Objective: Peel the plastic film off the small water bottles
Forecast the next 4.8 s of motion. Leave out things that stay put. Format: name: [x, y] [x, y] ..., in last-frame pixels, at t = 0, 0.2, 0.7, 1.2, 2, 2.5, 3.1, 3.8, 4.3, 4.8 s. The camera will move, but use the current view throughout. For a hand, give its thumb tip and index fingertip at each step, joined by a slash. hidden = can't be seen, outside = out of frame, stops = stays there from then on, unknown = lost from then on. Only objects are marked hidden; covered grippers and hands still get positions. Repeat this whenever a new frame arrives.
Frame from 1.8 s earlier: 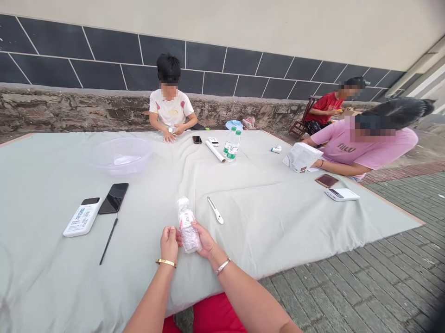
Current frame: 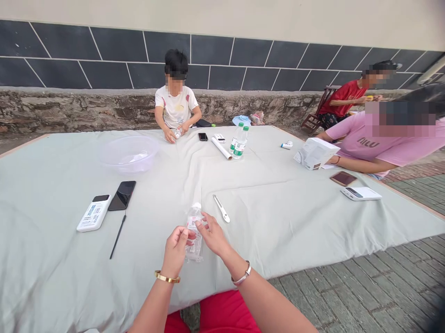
small water bottle with red label: [194, 232] [197, 230] [198, 229] [189, 232] [173, 224] [173, 226] hidden hidden [162, 223] [181, 222]
clear plastic film: [194, 235] [198, 235] [203, 238] [194, 237] [184, 232] [185, 230] [181, 219] [171, 231] [173, 220] [168, 216]
left hand: [186, 227]/[190, 234] [202, 242]/[207, 242] [201, 231]/[190, 219] [189, 227]/[176, 219] [173, 219]/[163, 215] [173, 223]/[170, 213] unknown
right hand: [198, 222]/[199, 214] [201, 222]/[205, 213] [212, 223]/[209, 222] [203, 216]/[203, 220] [200, 219]/[200, 223] [203, 218]/[199, 214] [175, 214]/[173, 202] [184, 230]/[184, 218] [184, 212]/[183, 221] [176, 226]/[175, 215]

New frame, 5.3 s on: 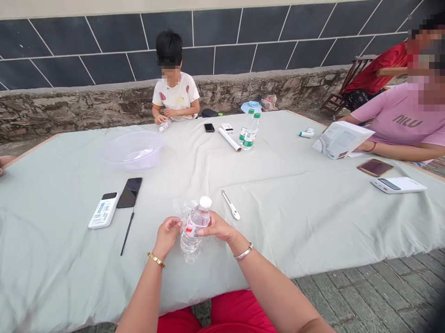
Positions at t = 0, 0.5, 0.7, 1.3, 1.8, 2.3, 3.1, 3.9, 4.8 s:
small water bottle with red label: [196, 226] [198, 220] [196, 216] [192, 221] [193, 221] [214, 206] [210, 174] stops
clear plastic film: [186, 227] [184, 215] [182, 211] [181, 216] [180, 218] [177, 218] [180, 211] [180, 210] [192, 212]
left hand: [182, 222]/[181, 224] [173, 216]/[172, 213] [184, 220]/[177, 209] [183, 220]/[183, 213] [178, 219]/[176, 221] [166, 219]/[163, 214] [187, 231]/[182, 233] [165, 206]/[159, 204] [187, 201]/[186, 200]
right hand: [198, 234]/[192, 220] [196, 231]/[194, 214] [188, 219]/[194, 208] [187, 216]/[190, 212] [190, 225]/[187, 211] [209, 208]/[211, 200] [189, 215]/[185, 193] [193, 208]/[197, 211] [189, 199]/[190, 197]

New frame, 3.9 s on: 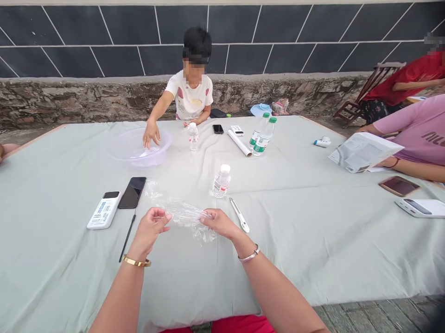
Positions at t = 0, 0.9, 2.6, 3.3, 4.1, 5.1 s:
small water bottle with red label: [193, 138] [193, 138] [193, 138] [193, 138] [195, 135] [202, 219]
clear plastic film: [183, 215] [196, 217] [170, 184] [150, 154] [143, 153] [143, 153]
clear plastic film: [193, 139] [193, 139] [193, 139] [193, 139] [195, 135] [202, 218]
left hand: [169, 214]/[163, 210] [194, 211]/[193, 209] [169, 177]/[166, 176] [153, 149]/[148, 145] [202, 206]/[204, 209] [190, 228]/[193, 229]
right hand: [199, 218]/[204, 221] [197, 209]/[197, 205] unknown

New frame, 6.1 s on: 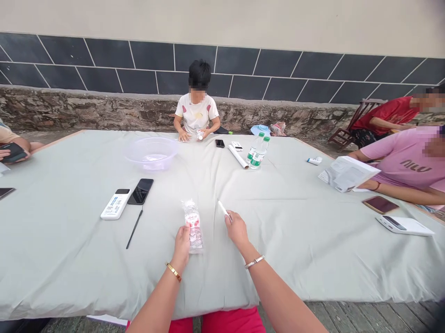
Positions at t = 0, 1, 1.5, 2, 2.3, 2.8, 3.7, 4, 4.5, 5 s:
small water bottle with red label: [190, 229] [191, 228] [196, 229] [201, 230] [204, 230] [202, 230] [187, 231] [188, 231] [187, 225] [184, 223]
clear plastic film: [190, 227] [190, 226] [196, 226] [202, 227] [205, 227] [202, 228] [188, 226] [189, 226] [192, 225] [191, 221]
right hand: [229, 217]/[225, 214] [232, 213]/[229, 208] [205, 210]/[206, 216] [201, 216]/[198, 217] [209, 215]/[199, 222] [209, 216]/[202, 221] [197, 221]/[199, 227] [195, 223]/[199, 232] [201, 220]/[204, 227] [204, 218]/[208, 226]

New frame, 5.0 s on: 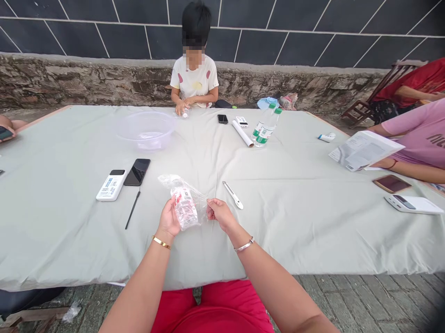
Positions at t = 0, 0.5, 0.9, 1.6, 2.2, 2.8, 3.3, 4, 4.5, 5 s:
small water bottle with red label: [184, 205] [188, 206] [187, 205] [181, 205] [176, 204] [174, 205] [185, 206] [222, 166] stops
clear plastic film: [190, 204] [197, 208] [205, 206] [192, 206] [193, 205] [192, 205] [196, 211] [183, 198] [177, 198] [176, 217]
left hand: [177, 194]/[185, 194] [196, 198]/[187, 195] [187, 201]/[183, 190] unknown
right hand: [206, 199]/[210, 208] [215, 205]/[217, 210] [225, 204]/[227, 209] [189, 202]/[182, 193] [201, 211]/[204, 200] [194, 200]/[194, 197] [183, 204]/[191, 192] [215, 174]/[226, 161] [216, 172]/[229, 159] [181, 229]/[172, 212]

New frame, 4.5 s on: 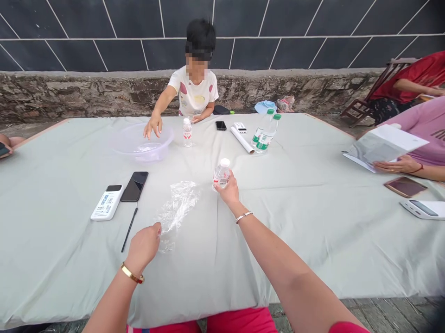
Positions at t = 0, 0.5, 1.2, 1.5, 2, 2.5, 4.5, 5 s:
small water bottle with red label: [188, 133] [188, 133] [188, 133] [188, 133] [188, 133] [188, 133] [188, 135] [195, 190]
clear plastic film: [177, 211] [175, 235] [187, 233] [187, 228] [177, 209] [156, 141] [154, 147] [154, 147]
left hand: [152, 236]/[159, 236] [174, 227]/[167, 221] [179, 235]/[180, 231] [185, 224]/[182, 222] [182, 204]/[175, 198] [157, 136]/[152, 134] unknown
right hand: [216, 184]/[229, 169] [179, 259]/[169, 236] [193, 222]/[193, 215] [199, 216]/[184, 216] [209, 211]/[207, 204] [227, 190]/[238, 180] [186, 147]/[194, 144] [194, 207]/[201, 202]

